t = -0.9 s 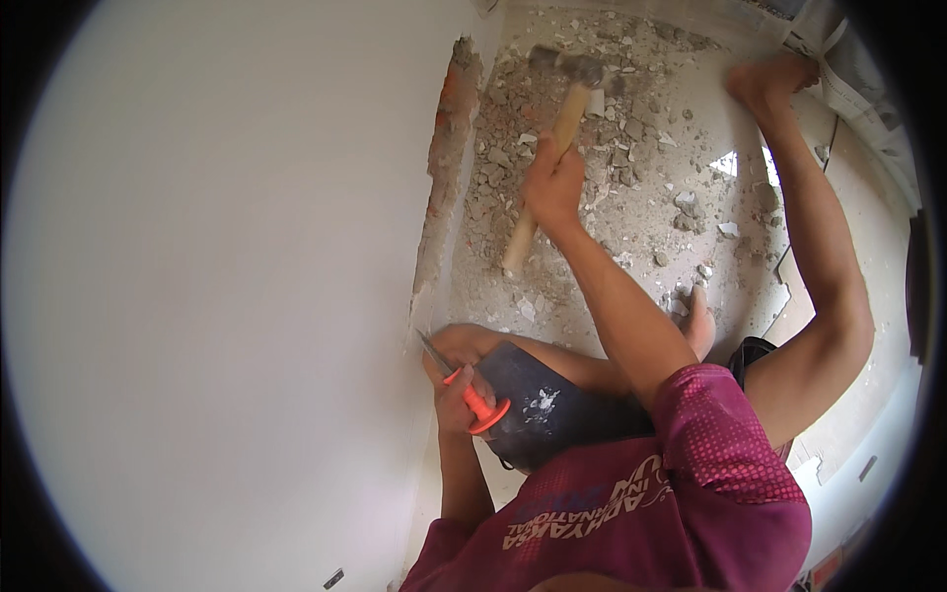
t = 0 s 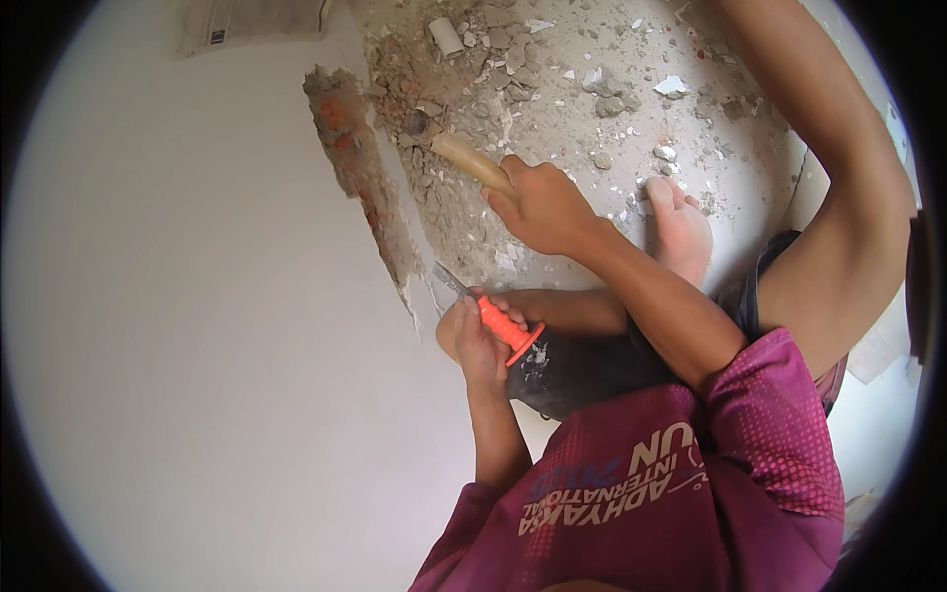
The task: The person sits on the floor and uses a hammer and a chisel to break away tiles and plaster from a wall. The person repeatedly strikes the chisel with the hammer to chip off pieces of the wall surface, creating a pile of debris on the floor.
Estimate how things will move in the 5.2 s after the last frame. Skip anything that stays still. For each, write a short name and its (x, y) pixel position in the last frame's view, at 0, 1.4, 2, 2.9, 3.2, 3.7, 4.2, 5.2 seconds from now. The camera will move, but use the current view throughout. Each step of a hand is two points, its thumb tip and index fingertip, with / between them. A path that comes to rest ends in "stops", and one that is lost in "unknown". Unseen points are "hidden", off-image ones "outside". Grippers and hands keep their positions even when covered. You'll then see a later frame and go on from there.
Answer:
wooden-handled claw hammer: (476, 164) (674, 42) (526, 101) (412, 121) (602, 63) (683, 19) outside (689, 31)
chisel with orange grip and hand guard: (496, 318) (383, 119) (378, 113) (368, 121) (385, 109) (361, 108) (361, 111) (394, 126)
left hand: (465, 299)/(482, 292) (365, 114)/(366, 111) (357, 109)/(360, 102) (354, 106)/(359, 98) (363, 108)/(368, 101) (339, 108)/(344, 100) (340, 117)/(343, 107) (376, 123)/(378, 118)
right hand: (493, 196)/(512, 186) (684, 14)/(644, 39) (527, 91)/(522, 130) (438, 124)/(464, 144) (597, 41)/(587, 84) (746, 2)/outside outside/(542, 2) outside

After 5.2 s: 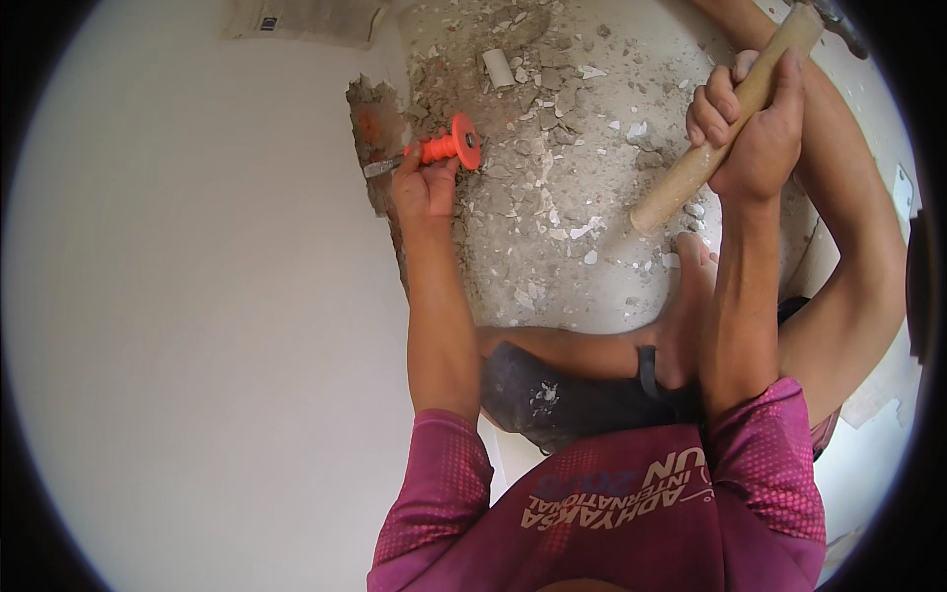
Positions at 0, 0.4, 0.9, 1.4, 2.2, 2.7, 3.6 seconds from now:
wooden-handled claw hammer: (740, 107) (741, 115) (706, 86) (691, 81) (543, 152) (531, 154) (523, 314)
chisel with orange grip and hand guard: (431, 151) (420, 136) (418, 134) (418, 133) (411, 147) (400, 138) (519, 377)
left hand: (414, 145)/(416, 140) (398, 137)/(404, 129) (395, 138)/(401, 130) (394, 138)/(396, 132) (382, 145)/(388, 137) (377, 146)/(386, 134) (476, 363)/(468, 313)
right hand: (782, 59)/(736, 75) (792, 98)/(730, 93) (738, 71)/(674, 80) (727, 55)/(669, 68) (544, 111)/(536, 166) (518, 129)/(528, 182) (549, 350)/(560, 327)

